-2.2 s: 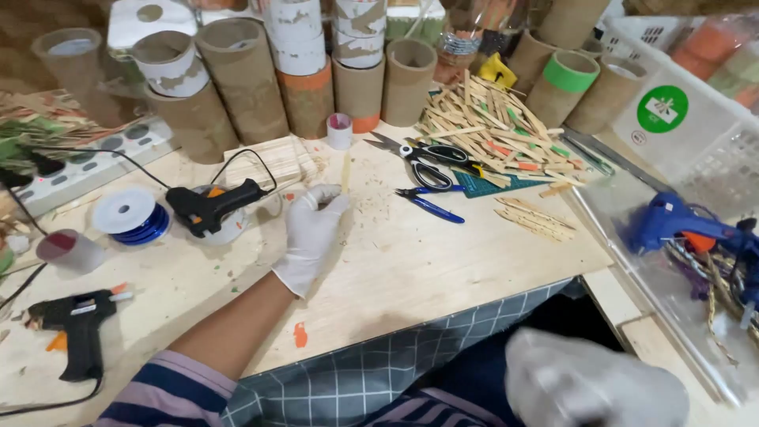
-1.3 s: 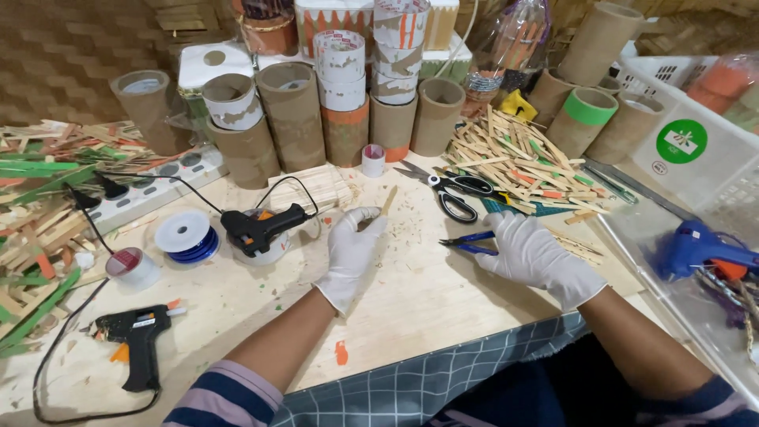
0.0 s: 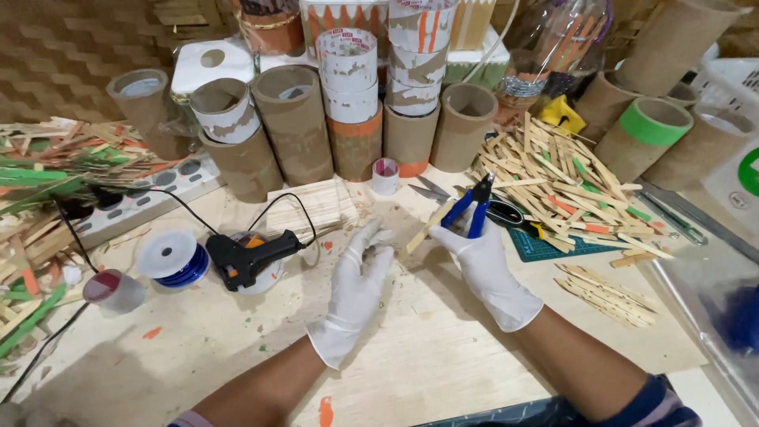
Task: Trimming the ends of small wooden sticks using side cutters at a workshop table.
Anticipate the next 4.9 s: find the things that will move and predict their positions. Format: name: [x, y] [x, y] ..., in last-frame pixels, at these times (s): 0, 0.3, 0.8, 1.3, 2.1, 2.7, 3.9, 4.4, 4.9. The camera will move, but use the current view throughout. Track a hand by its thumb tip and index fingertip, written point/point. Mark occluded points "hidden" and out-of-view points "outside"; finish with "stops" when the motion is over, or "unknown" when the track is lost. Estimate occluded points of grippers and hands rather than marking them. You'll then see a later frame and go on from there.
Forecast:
blue-handled side cutters: [473, 205] [476, 207] [414, 245] [429, 242] [455, 240] [433, 250] [419, 258] stops
flat wooden craft stick: [428, 227] [427, 234] [382, 206] [386, 213] [395, 252] [361, 237] [384, 268] stops
left hand: [390, 251]/[381, 219] [411, 262]/[410, 257] [376, 246]/[371, 236] [377, 250]/[368, 237] [368, 267]/[369, 263] [370, 241]/[377, 248] [392, 263]/[393, 251] stops
right hand: [426, 231]/[441, 208] [427, 233]/[439, 208] [406, 263]/[410, 227] [417, 253]/[423, 235] [420, 246]/[426, 230] [416, 254]/[420, 241] [408, 267]/[413, 258] [409, 263]/[415, 252] [408, 259]/[414, 257]

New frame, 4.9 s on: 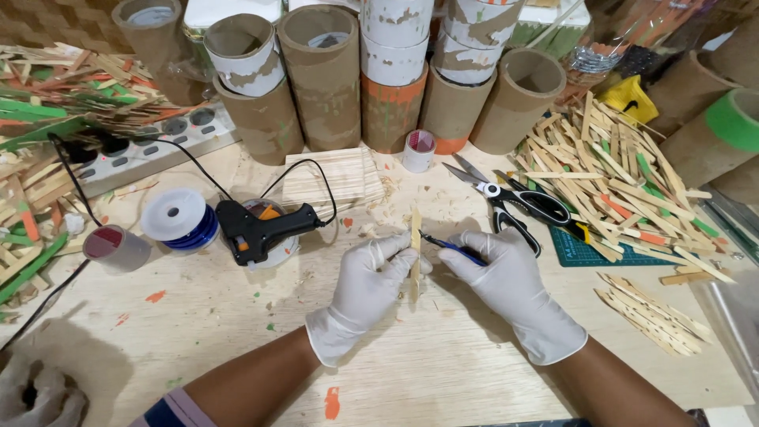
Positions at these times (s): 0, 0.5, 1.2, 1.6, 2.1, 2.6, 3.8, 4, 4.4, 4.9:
blue-handled side cutters: [457, 249] [467, 243] [482, 240] [478, 255] [486, 240] [497, 235] [446, 254] [447, 254] stops
flat wooden craft stick: [415, 256] [413, 260] [428, 274] [431, 275] [430, 267] [446, 250] [421, 224] stops
left hand: [425, 256]/[424, 240] [414, 255]/[425, 252] [431, 266]/[437, 260] [436, 271]/[443, 268] [432, 275]/[440, 271] [434, 262]/[436, 236] [416, 248]/[413, 238] stops
right hand: [441, 251]/[447, 249] [446, 248]/[468, 228] [441, 249]/[447, 238] [442, 256]/[447, 250] [452, 242]/[455, 233] [456, 239]/[464, 236] [424, 264]/[429, 252] [433, 264]/[439, 252] [434, 262]/[442, 249] [434, 259]/[444, 242]

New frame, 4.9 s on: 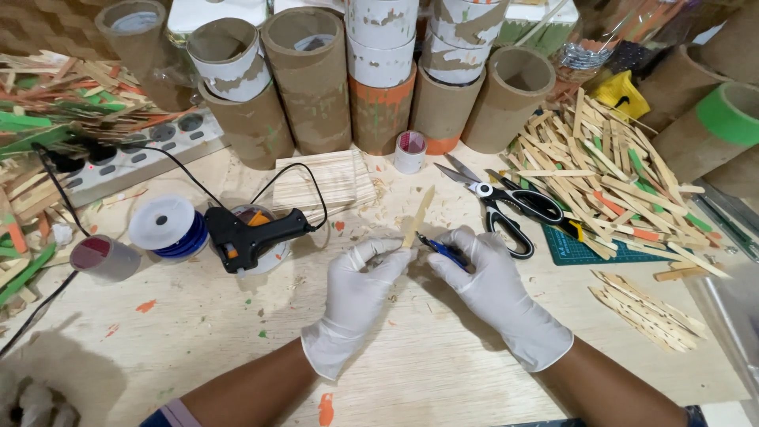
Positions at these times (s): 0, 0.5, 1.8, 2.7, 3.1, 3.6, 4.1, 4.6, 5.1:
blue-handled side cutters: [444, 250] [444, 252] [438, 253] [443, 257] [450, 257] [487, 216] [474, 242] [473, 249] [487, 225]
flat wooden craft stick: [415, 224] [414, 224] [411, 229] [414, 231] [419, 240] [428, 237] [439, 247] [439, 246] [427, 241]
left hand: [410, 253]/[406, 240] [411, 253]/[410, 239] [409, 256]/[411, 239] [412, 259]/[414, 240] [416, 262]/[423, 257] [414, 263]/[417, 255] [428, 272]/[432, 260] [427, 275]/[433, 264] [400, 261]/[407, 249]
right hand: [426, 260]/[436, 242] [424, 261]/[431, 244] [418, 264]/[419, 252] [437, 261]/[438, 258] [432, 265]/[446, 257] [471, 220]/[472, 213] [434, 255]/[447, 250] [428, 257]/[438, 250] [449, 231]/[450, 225]

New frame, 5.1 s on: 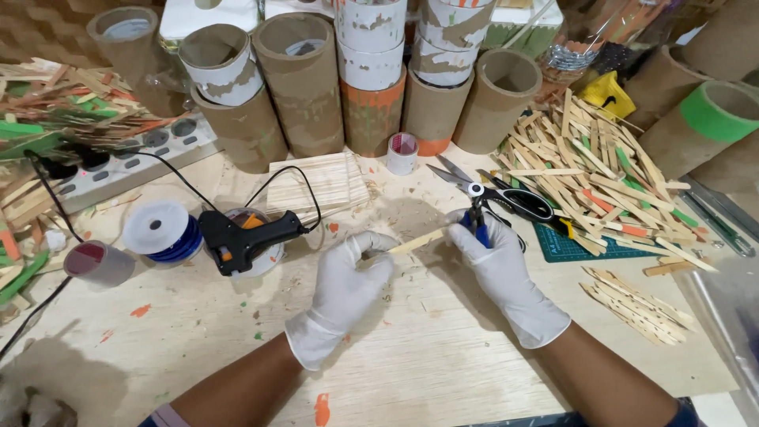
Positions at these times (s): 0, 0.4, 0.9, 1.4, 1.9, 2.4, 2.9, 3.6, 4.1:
blue-handled side cutters: [476, 224] [508, 215] [454, 259] [436, 256] [437, 258] [436, 260] [437, 262] [440, 270] [488, 238]
flat wooden craft stick: [417, 242] [425, 211] [385, 234] [395, 219] [401, 222] [405, 224] [407, 232] [417, 254] [401, 240]
left hand: [391, 262]/[399, 249] [400, 255]/[370, 205] [409, 256]/[418, 255] [396, 257]/[399, 259] [397, 261]/[402, 263] [403, 263]/[408, 269] [412, 274]/[418, 289] [390, 287]/[406, 299] [391, 282]/[399, 293]
right hand: [439, 231]/[440, 225] [465, 212]/[470, 210] [416, 260]/[421, 253] [421, 266]/[435, 250] [418, 269]/[432, 254] [420, 267]/[432, 260] [421, 273]/[433, 264] [419, 289]/[435, 258] [458, 241]/[465, 225]

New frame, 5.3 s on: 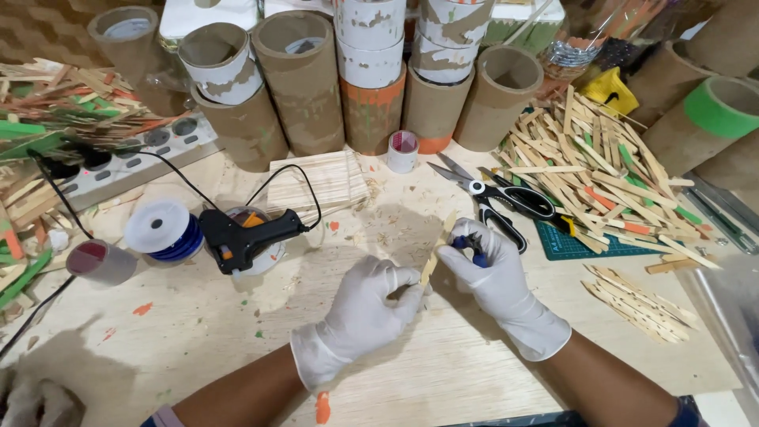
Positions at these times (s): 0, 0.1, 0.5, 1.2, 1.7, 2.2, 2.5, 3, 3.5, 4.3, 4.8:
blue-handled side cutters: [472, 248] [473, 245] [462, 254] [438, 259] [438, 260] [440, 262] [438, 265] [441, 270] [435, 268] [430, 275] [456, 253]
flat wooden craft stick: [434, 257] [435, 256] [428, 265] [405, 241] [409, 245] [410, 247] [407, 254] [411, 269] [398, 271] stops
left hand: [419, 281]/[403, 309] [422, 280]/[404, 303] [421, 279]/[423, 272] [403, 257]/[399, 250] [406, 262]/[401, 249] [409, 265]/[404, 256] [405, 271]/[406, 268] [415, 285]/[411, 283] [397, 256]/[395, 249] [394, 253]/[407, 257] [397, 240]/[394, 236]
right hand: [440, 248]/[452, 248] [442, 247]/[456, 251] [425, 262]/[437, 261] [417, 269]/[430, 252] [416, 271]/[429, 254] [419, 274]/[442, 255] [413, 279]/[442, 259] [419, 283]/[444, 252] [414, 283]/[437, 251] [411, 284]/[433, 268] [417, 262]/[425, 249]

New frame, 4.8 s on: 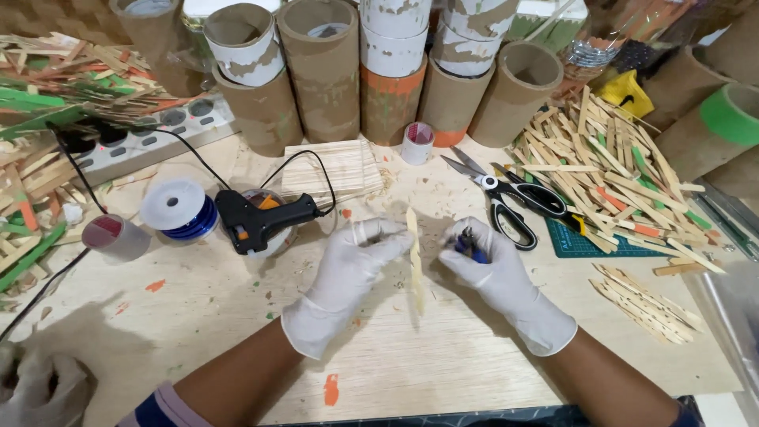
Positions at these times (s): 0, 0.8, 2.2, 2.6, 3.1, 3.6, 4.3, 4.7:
blue-handled side cutters: [470, 247] [452, 256] [459, 263] [497, 231] [456, 259] [448, 261] stops
flat wooden craft stick: [415, 262] [427, 251] hidden [407, 225] [401, 214] [428, 213] [435, 218] [438, 218]
left hand: [413, 230]/[410, 226] [426, 257]/[419, 249] [423, 265]/[421, 243] [448, 278]/[439, 258] [410, 247]/[412, 250] [417, 252]/[410, 248] [423, 255]/[417, 251] [425, 255]/[419, 252]
right hand: [431, 254]/[439, 241] [425, 263]/[430, 239] [438, 260]/[445, 248] [464, 228]/[468, 228] [421, 268]/[432, 247] [426, 272]/[441, 255] [424, 272]/[440, 254] [430, 270]/[447, 257]

